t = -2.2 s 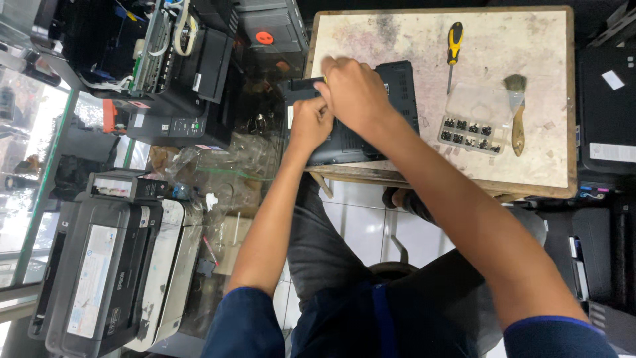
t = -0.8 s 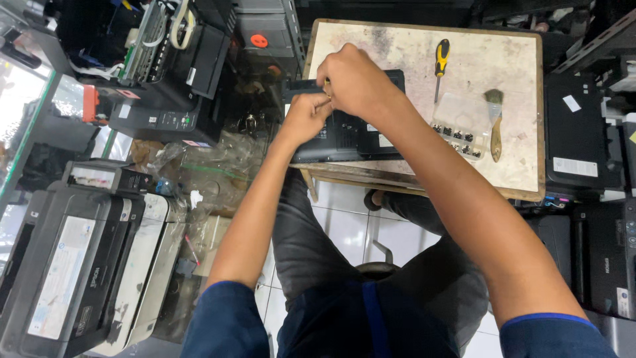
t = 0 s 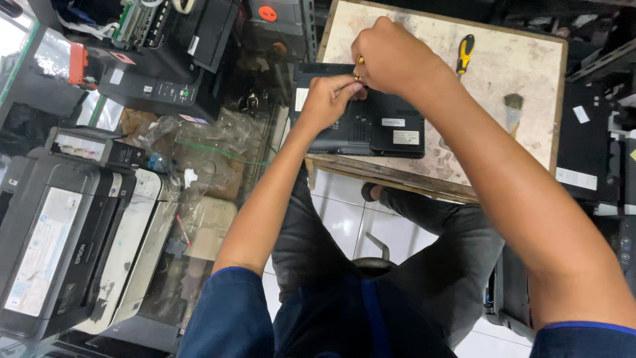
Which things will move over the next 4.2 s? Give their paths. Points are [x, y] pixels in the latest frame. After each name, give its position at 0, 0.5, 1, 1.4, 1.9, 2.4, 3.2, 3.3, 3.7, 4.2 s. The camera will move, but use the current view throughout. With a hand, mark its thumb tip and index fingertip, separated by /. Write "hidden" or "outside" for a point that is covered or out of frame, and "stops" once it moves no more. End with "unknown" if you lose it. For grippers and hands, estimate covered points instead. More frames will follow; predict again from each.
small yellow and black screwdriver: [359, 68] [361, 65] [352, 73] [353, 69] hidden hidden [346, 67] [347, 69] [353, 70] [353, 65]
left hand: [359, 86]/[363, 94] [355, 87]/[364, 87] [357, 95]/[354, 92] [353, 92]/[349, 98] [342, 104]/[331, 113] [340, 111]/[319, 116] [349, 95]/[351, 107] [350, 98]/[352, 109] [351, 94]/[352, 103] [350, 94]/[360, 92]
right hand: [360, 72]/[360, 68] [350, 60]/[366, 55] [353, 63]/[367, 68] [350, 68]/[370, 71] [336, 66]/[357, 68] [349, 39]/[350, 75] [343, 61]/[345, 48] [343, 65]/[338, 52] [343, 72]/[348, 58] [346, 73]/[341, 61]

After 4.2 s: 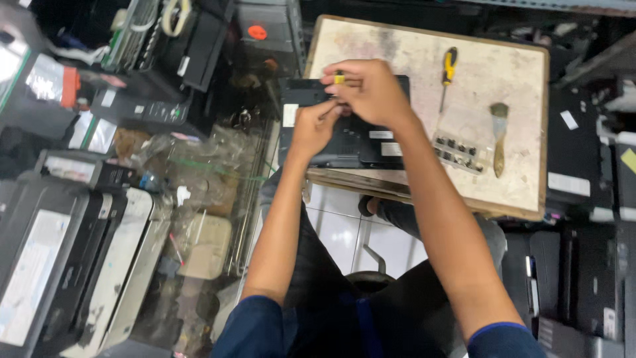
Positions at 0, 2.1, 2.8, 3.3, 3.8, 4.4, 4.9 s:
small yellow and black screwdriver: [339, 83] hidden [357, 99] [362, 101] [356, 97] [363, 93] [369, 91]
left hand: [338, 110]/[347, 108] [347, 118]/[342, 118] [324, 122]/[308, 102] [356, 117]/[358, 105] [355, 113]/[360, 114] [356, 112]/[351, 120] [367, 108]/[359, 119]

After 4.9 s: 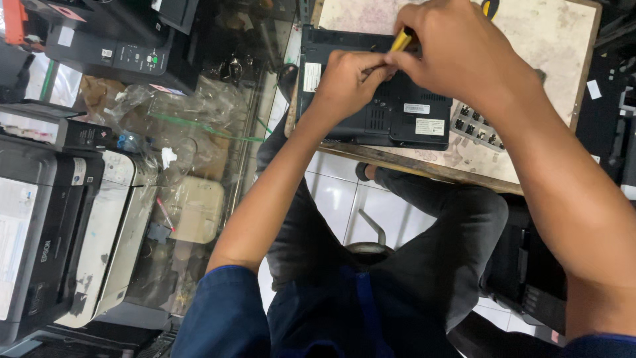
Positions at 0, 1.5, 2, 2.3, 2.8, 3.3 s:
small yellow and black screwdriver: [399, 45] [478, 54] [423, 56] [420, 56] [401, 54] [396, 45]
left hand: [394, 67]/[381, 80] [360, 80]/[356, 56] [357, 89]/[367, 74] [356, 89]/[366, 76] [379, 93]/[377, 82] [382, 79]/[387, 86]
right hand: [393, 48]/[412, 43] [471, 54]/[470, 49] [429, 46]/[429, 49] [425, 45]/[426, 48] [390, 45]/[409, 49] [397, 39]/[383, 17]

